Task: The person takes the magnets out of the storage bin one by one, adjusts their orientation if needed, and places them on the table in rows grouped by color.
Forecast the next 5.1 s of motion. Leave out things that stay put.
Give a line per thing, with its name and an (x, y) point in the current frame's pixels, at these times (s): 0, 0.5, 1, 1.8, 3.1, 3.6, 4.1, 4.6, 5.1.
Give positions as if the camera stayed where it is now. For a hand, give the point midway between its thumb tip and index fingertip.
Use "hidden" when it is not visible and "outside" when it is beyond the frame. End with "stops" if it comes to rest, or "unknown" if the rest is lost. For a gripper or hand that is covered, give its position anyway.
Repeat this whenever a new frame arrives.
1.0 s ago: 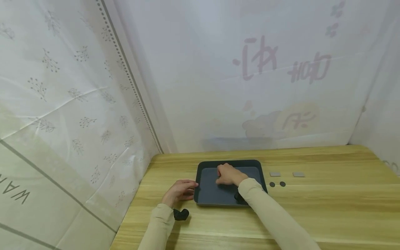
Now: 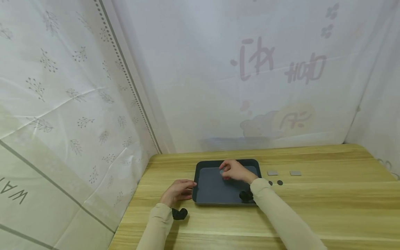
round dark gray magnet: (222, 172) (224, 171) (229, 165) (245, 158) (273, 158) (284, 160) (292, 164) (297, 169) (299, 178)
right hand: (216, 173) (218, 172) (224, 167) (239, 161) (267, 160) (278, 162) (286, 165) (292, 171) (294, 181)

